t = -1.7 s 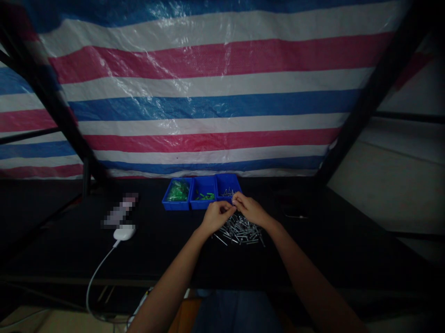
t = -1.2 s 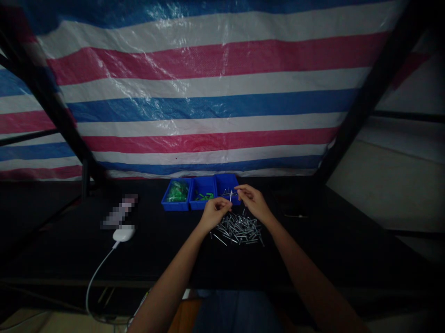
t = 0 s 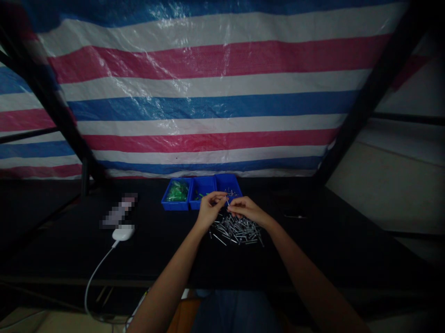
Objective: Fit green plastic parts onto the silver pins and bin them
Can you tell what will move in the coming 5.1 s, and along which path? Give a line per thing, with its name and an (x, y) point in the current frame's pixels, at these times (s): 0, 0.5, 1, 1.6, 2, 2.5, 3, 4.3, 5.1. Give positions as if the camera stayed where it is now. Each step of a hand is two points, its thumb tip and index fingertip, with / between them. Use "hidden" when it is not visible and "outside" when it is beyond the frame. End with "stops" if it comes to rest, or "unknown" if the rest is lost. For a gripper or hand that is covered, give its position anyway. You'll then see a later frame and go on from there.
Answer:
right hand: (228, 209)/(231, 214) (226, 209)/(229, 215) (226, 208)/(227, 212) (234, 200)/(231, 200) (237, 196)/(235, 196) (237, 197)/(234, 196) (236, 200)/(233, 198) (234, 213)/(231, 212) (233, 203)/(231, 204)

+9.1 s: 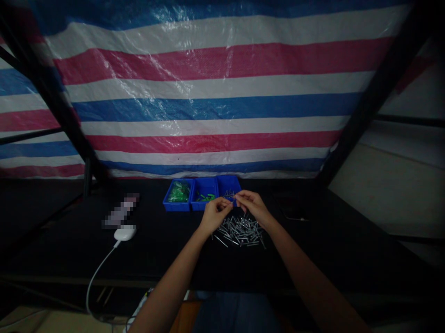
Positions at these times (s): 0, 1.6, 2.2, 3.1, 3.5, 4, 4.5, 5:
left hand: (233, 206)/(232, 207) (107, 211)/(102, 208) (222, 194)/(223, 191) (232, 208)/(232, 209) stops
right hand: (236, 196)/(235, 201) (238, 197)/(239, 198) (231, 218)/(229, 214) (235, 203)/(233, 197) (234, 201)/(233, 196) stops

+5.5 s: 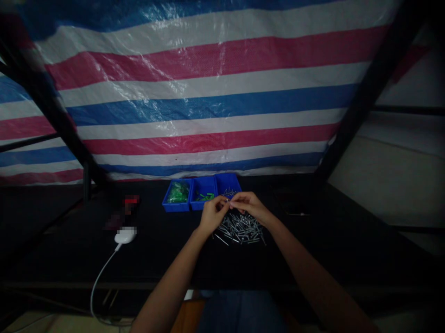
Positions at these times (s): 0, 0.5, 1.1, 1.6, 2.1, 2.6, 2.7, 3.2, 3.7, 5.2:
left hand: (230, 204)/(231, 205) (226, 205)/(228, 204) (225, 203)/(228, 200) (224, 205)/(228, 201) (226, 200)/(226, 196) (225, 199)/(226, 196) (225, 199)/(226, 196) (225, 199)/(225, 197) (224, 199)/(225, 197) (228, 211)/(226, 211)
right hand: (232, 205)/(230, 206) (227, 208)/(228, 207) (226, 207)/(227, 212) (227, 206)/(228, 212) (233, 194)/(232, 199) (233, 195)/(232, 199) (233, 195)/(231, 198) (233, 197)/(231, 198) (240, 193)/(239, 194) (244, 214)/(243, 211)

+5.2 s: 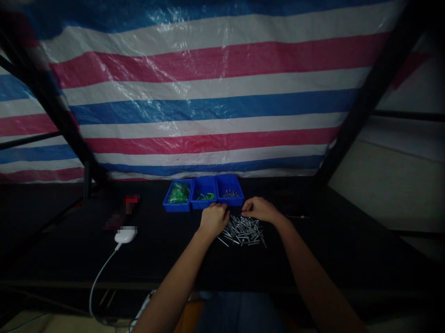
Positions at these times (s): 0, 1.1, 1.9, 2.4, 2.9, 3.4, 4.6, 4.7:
left hand: (229, 212)/(227, 212) (232, 214)/(232, 212) (232, 210)/(233, 211) (233, 208)/(233, 212) (232, 204)/(233, 210) (229, 201)/(230, 206) stops
right hand: (244, 215)/(244, 213) (250, 212)/(244, 209) (242, 195)/(237, 191) (232, 201)/(229, 200) (234, 201)/(231, 199) (231, 204)/(230, 203) stops

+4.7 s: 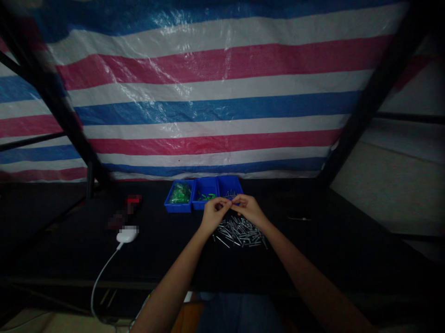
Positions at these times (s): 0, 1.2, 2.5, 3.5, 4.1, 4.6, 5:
right hand: (230, 207)/(232, 205) (236, 199)/(233, 194) (235, 200)/(234, 198) (238, 196)/(237, 196) (234, 219)/(231, 215) (234, 216)/(233, 217) (234, 216)/(235, 217)

